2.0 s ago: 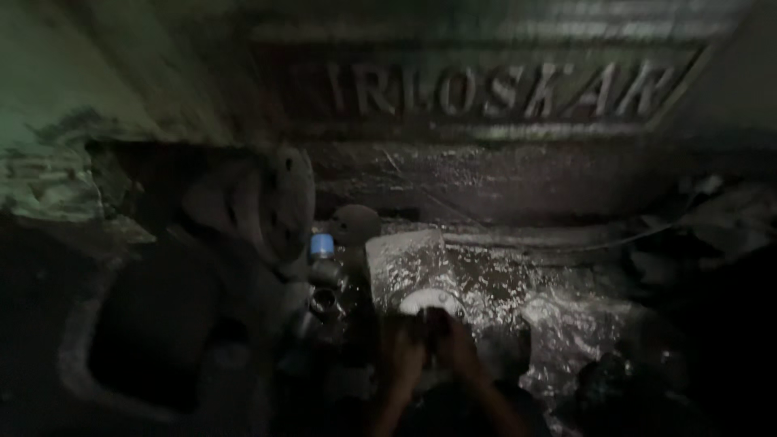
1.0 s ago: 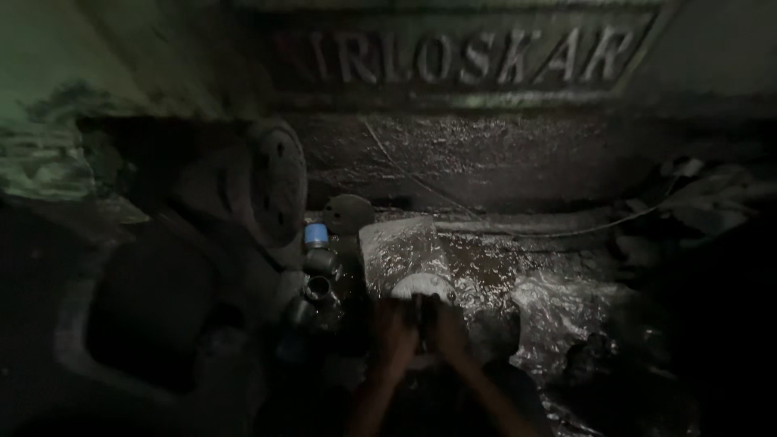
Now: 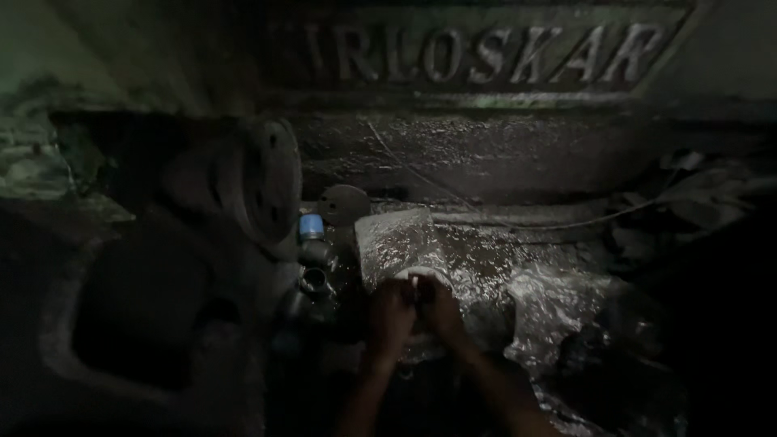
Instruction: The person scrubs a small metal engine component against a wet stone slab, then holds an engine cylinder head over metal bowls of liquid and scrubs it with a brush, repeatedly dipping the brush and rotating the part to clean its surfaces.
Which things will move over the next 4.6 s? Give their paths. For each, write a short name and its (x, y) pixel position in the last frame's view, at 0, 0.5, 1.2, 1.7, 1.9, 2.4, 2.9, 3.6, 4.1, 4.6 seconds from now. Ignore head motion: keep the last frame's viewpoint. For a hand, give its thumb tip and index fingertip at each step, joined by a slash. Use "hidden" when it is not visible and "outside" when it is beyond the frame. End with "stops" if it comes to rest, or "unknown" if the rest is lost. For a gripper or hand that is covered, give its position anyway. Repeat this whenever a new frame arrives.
metal engine cylinder head: (414, 299) (415, 305) (409, 267) (407, 267) (417, 325) (417, 323) (416, 321) (412, 257) stops
left hand: (409, 288)/(408, 290) (410, 296)/(407, 289) (407, 264)/(400, 257) (406, 263)/(401, 260) (411, 318)/(405, 304) (413, 314)/(408, 305) (415, 310)/(408, 301) (407, 252)/(397, 240) (403, 252)/(398, 246) (409, 247)/(402, 236)
right hand: (415, 292)/(417, 280) (416, 289)/(417, 286) (413, 259)/(410, 261) (411, 262)/(409, 249) (423, 321)/(422, 304) (419, 312)/(422, 299) (420, 312)/(421, 300) (415, 248)/(413, 243) (416, 244)/(414, 234) (420, 243)/(418, 237)

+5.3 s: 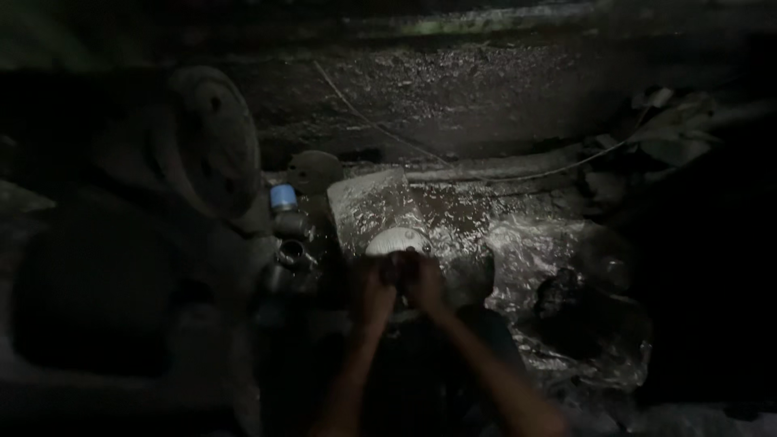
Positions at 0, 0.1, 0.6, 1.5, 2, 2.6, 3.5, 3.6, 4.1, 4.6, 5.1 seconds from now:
metal engine cylinder head: (398, 274) (399, 284) (402, 283) (403, 287) (401, 289) (397, 263) (399, 282) (395, 248) (395, 239) (392, 232) (394, 228)
left hand: (389, 261)/(387, 259) (395, 267)/(388, 270) (395, 270)/(389, 258) (395, 283)/(394, 267) (394, 284)/(395, 269) (389, 252)/(385, 252) (393, 271)/(391, 268) (393, 237)/(386, 235) (390, 232)/(381, 230) (383, 225)/(380, 218) (392, 220)/(382, 213)
right hand: (402, 265)/(400, 248) (405, 276)/(403, 260) (403, 274)/(404, 258) (406, 285)/(403, 265) (407, 284)/(404, 265) (397, 250)/(398, 239) (403, 275)/(403, 260) (400, 237)/(397, 229) (399, 230)/(398, 218) (397, 228)/(395, 212) (397, 214)/(391, 207)

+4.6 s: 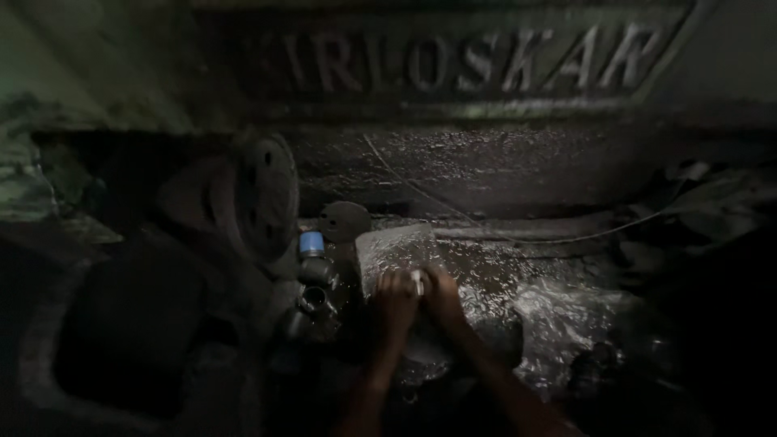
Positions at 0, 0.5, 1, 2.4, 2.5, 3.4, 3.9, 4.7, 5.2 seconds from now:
metal engine cylinder head: (416, 288) (419, 284) (416, 276) (428, 300) (416, 274) (438, 401) outside hidden hidden
left hand: (408, 280)/(404, 273) (417, 275)/(407, 268) (410, 262)/(405, 254) (423, 292)/(413, 290) (410, 267)/(405, 262) (433, 368)/(427, 352) outside unknown
right hand: (421, 284)/(420, 268) (422, 270)/(416, 262) (421, 263)/(415, 255) (434, 286)/(433, 276) (422, 266)/(421, 260) (425, 384)/(440, 357) outside/(440, 429) outside outside

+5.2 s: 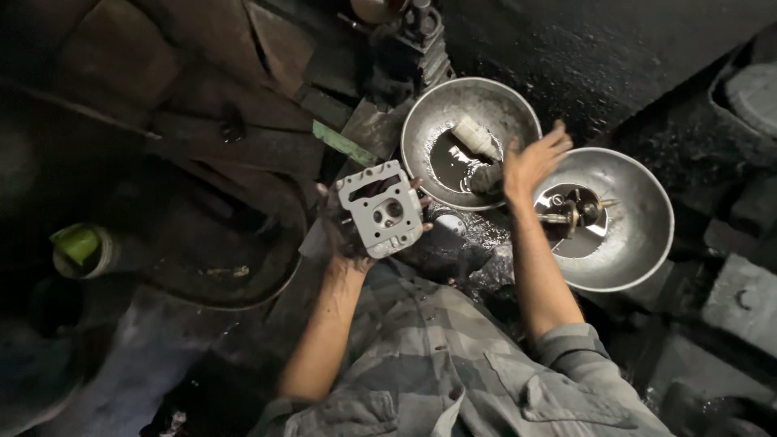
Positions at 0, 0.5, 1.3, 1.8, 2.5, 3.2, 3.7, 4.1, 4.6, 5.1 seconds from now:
metal engine cylinder head: (380, 210) (389, 161) (435, 161) (436, 147) (442, 129) (447, 139) (449, 148) (451, 153) (452, 152) (445, 150)
black-handled cleaning brush: (500, 168) (481, 181) (534, 168) (511, 166) (480, 174) (524, 180) (496, 176) (529, 188) (543, 169) (529, 164)
left hand: (328, 187)/(394, 172) (343, 126)/(398, 122) (421, 114)/(452, 128) (413, 99)/(449, 116) (415, 90)/(444, 111) (422, 88)/(461, 107) (425, 94)/(462, 114) (432, 101)/(467, 121) (433, 109)/(470, 127) (431, 99)/(466, 124)
right hand: (512, 141)/(562, 124) (474, 172)/(492, 155) (513, 153)/(509, 150) (497, 161)/(493, 157) (470, 163)/(468, 165) (504, 159)/(503, 157) (491, 166)/(485, 158) (514, 173)/(505, 170) (521, 160)/(517, 157) (513, 150)/(509, 148)

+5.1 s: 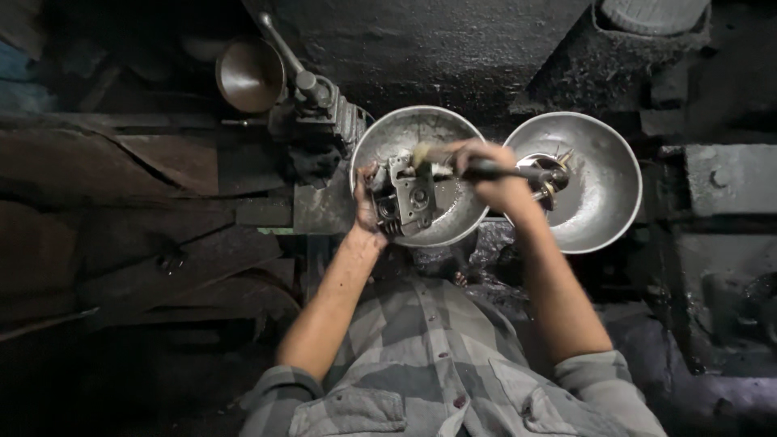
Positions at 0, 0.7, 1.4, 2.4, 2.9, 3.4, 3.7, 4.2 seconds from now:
metal engine cylinder head: (403, 195) (377, 176) (384, 174) (396, 186) (374, 188) (385, 196) (377, 188) (378, 183)
black-handled cleaning brush: (486, 168) (468, 167) (471, 217) (493, 142) (439, 196) (430, 185) (477, 198) (458, 236)
left hand: (363, 158)/(408, 162) (341, 162)/(376, 134) (336, 154)/(379, 139) (355, 165)/(394, 151) (327, 169)/(364, 154) (344, 166)/(374, 154) (330, 169)/(359, 157) (333, 167)/(368, 154)
right hand: (468, 168)/(466, 170) (442, 181)/(449, 175) (446, 220)/(451, 217) (467, 155)/(465, 153) (448, 202)/(431, 183) (419, 186)/(415, 186) (465, 191)/(462, 201) (438, 231)/(436, 228)

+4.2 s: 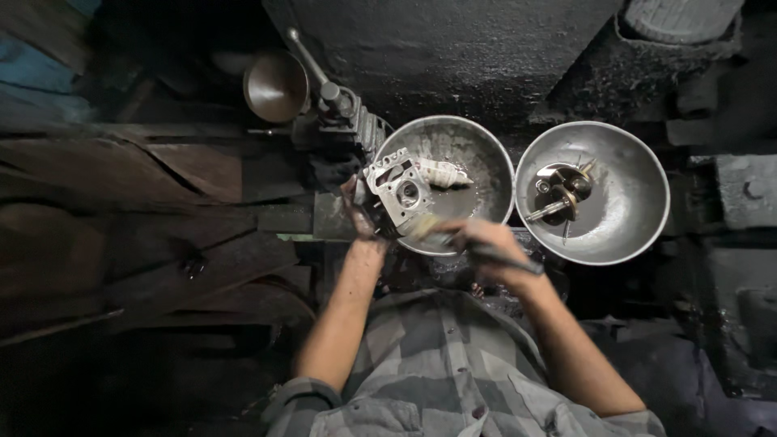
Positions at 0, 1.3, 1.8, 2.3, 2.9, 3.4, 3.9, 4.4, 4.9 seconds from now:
metal engine cylinder head: (396, 192) (378, 196) (400, 194) (407, 200) (418, 211) (426, 218) (420, 212) (415, 221) (419, 219)
black-handled cleaning brush: (476, 246) (445, 224) (472, 244) (504, 218) (485, 205) (499, 206) (454, 210) (469, 195) (513, 187)
left hand: (352, 176)/(387, 164) (349, 173)/(400, 148) (348, 179)/(381, 165) (372, 182)/(410, 160) (377, 178)/(425, 176) (386, 185)/(435, 184) (374, 183)/(424, 177) (370, 194)/(425, 185) (378, 191)/(430, 178)
right hand: (456, 241)/(455, 238) (459, 234)/(444, 209) (453, 231)/(458, 238) (484, 223)/(480, 229) (477, 214)/(470, 213) (487, 215)/(482, 207) (457, 221)/(436, 194) (466, 203)/(457, 202) (494, 201)/(494, 190)

